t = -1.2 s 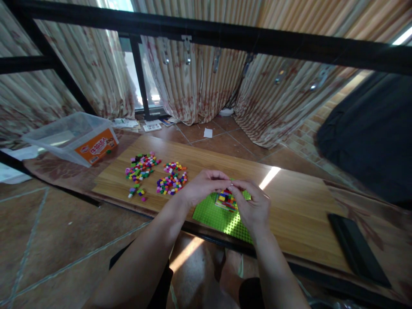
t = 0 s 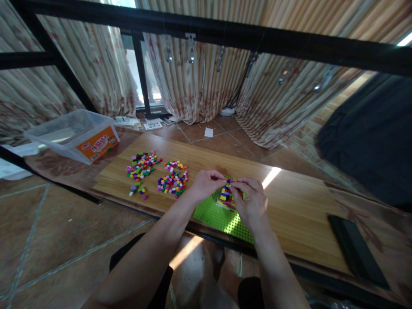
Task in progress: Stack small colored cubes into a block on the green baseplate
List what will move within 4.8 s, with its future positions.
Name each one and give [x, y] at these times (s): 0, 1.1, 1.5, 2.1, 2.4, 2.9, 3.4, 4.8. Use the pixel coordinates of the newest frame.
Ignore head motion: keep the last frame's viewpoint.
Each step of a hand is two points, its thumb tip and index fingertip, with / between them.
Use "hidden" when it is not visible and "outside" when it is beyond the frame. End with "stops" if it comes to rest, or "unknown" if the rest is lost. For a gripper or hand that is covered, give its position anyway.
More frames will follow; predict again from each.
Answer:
left hand: [227, 183]/[226, 182] [227, 183]/[225, 184] [222, 177]/[224, 181] [222, 179]/[226, 176] [221, 179]/[227, 177] [223, 182]/[230, 180] [223, 182]/[230, 181] [224, 182]/[234, 178]
right hand: [233, 187]/[229, 186] [231, 182]/[235, 177] [230, 182]/[233, 179] [242, 179]/[236, 180] [234, 183]/[236, 178] [231, 183]/[234, 178] [230, 182]/[233, 179] [241, 179]/[238, 180]

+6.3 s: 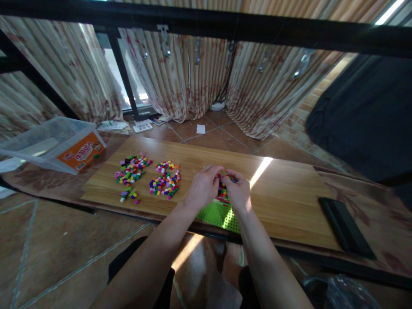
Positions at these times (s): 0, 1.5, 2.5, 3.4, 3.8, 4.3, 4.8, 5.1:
left hand: [217, 179]/[226, 171] [176, 179]/[177, 178] [177, 178]/[181, 177] [220, 178]/[222, 180] [220, 179]/[223, 179] [219, 180]/[222, 180] [222, 180]/[220, 177] [223, 180]/[220, 178]
right hand: [221, 175]/[224, 171] [237, 174]/[236, 174] [236, 174]/[236, 174] [238, 173]/[237, 173] [240, 173]/[239, 173] [237, 174]/[236, 174] [236, 174]/[235, 174] [233, 175]/[233, 175]

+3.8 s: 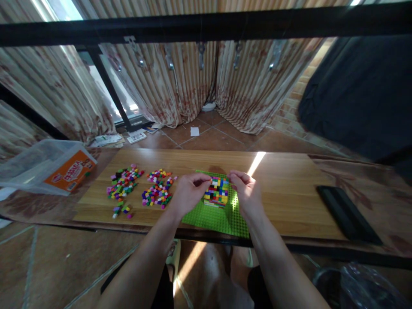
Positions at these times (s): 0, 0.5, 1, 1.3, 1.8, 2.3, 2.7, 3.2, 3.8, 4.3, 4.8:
left hand: [211, 182]/[214, 182] [210, 183]/[214, 183] [213, 182]/[211, 180] [214, 183]/[212, 181] [179, 171]/[181, 172] [165, 188]/[168, 188] [169, 184]/[170, 187] [175, 183]/[175, 185] [178, 186]/[180, 186] [203, 181]/[207, 178] [208, 183]/[213, 180]

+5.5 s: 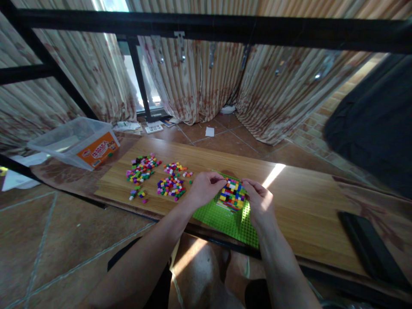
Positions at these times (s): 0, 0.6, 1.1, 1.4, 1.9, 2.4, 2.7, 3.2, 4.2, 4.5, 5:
small colored cube: hidden hidden hidden hidden hidden hidden hidden hidden hidden [204, 172] [224, 180]
left hand: [226, 182]/[227, 183] [225, 185]/[227, 186] [224, 184]/[226, 184] [223, 184]/[226, 185] [227, 181]/[226, 184] [228, 181]/[227, 183] [228, 182]/[226, 181] [215, 171]/[214, 178] [191, 175]/[193, 176] [203, 172]/[207, 175] [226, 183]/[225, 183]

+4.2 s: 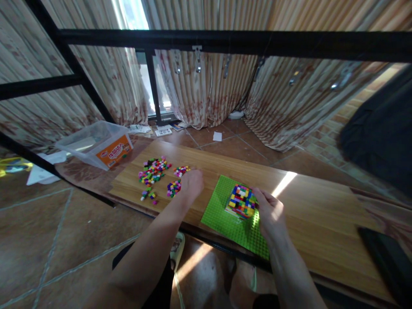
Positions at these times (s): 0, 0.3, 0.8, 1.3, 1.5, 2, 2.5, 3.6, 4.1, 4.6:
small colored cube: hidden [214, 176] [234, 185] [235, 186] [236, 187] [234, 186] [235, 186] [237, 187] [236, 187] hidden
left hand: [200, 179]/[201, 180] [213, 177]/[216, 179] [236, 189]/[235, 188] [237, 190]/[236, 189] [238, 191]/[237, 189] [236, 190]/[235, 190] [237, 188]/[236, 189] [238, 190]/[237, 189] [238, 189]/[237, 189] [211, 174]/[212, 176]

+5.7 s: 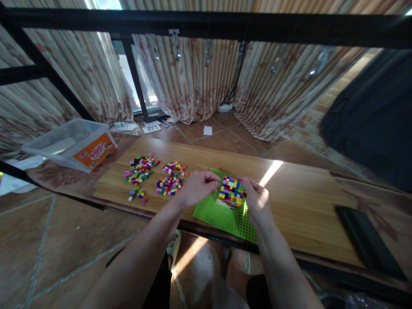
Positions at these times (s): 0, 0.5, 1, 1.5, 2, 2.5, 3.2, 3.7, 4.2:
left hand: [218, 185]/[223, 185] [225, 184]/[224, 183] [228, 184]/[225, 180] [228, 184]/[225, 180] [216, 181]/[220, 181] [219, 191]/[224, 189] [206, 243]/[211, 236] outside outside
right hand: [242, 176]/[238, 180] [242, 177]/[237, 181] [242, 178]/[237, 180] [242, 178]/[237, 182] [255, 176]/[245, 181] [250, 175]/[241, 180] [279, 209]/[271, 206] [200, 296]/[192, 287] outside

